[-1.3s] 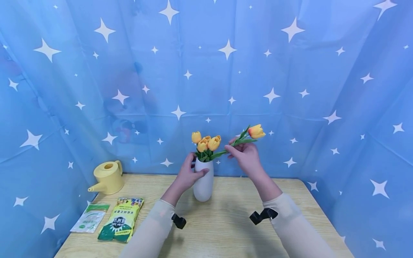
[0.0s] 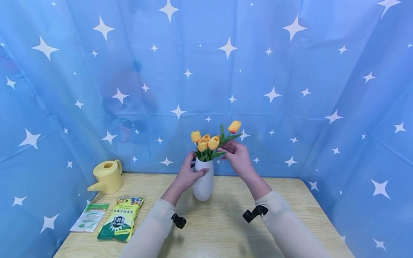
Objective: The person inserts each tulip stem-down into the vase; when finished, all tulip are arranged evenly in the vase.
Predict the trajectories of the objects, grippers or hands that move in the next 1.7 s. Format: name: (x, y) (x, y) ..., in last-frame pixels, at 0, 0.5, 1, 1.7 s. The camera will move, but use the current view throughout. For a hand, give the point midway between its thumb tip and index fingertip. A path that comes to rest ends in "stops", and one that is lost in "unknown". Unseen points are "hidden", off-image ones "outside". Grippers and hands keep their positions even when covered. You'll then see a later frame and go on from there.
yellow tulip with green stem: (226, 138) (223, 141) (220, 145) (220, 145)
right hand: (224, 148) (225, 153) (219, 155) (217, 156)

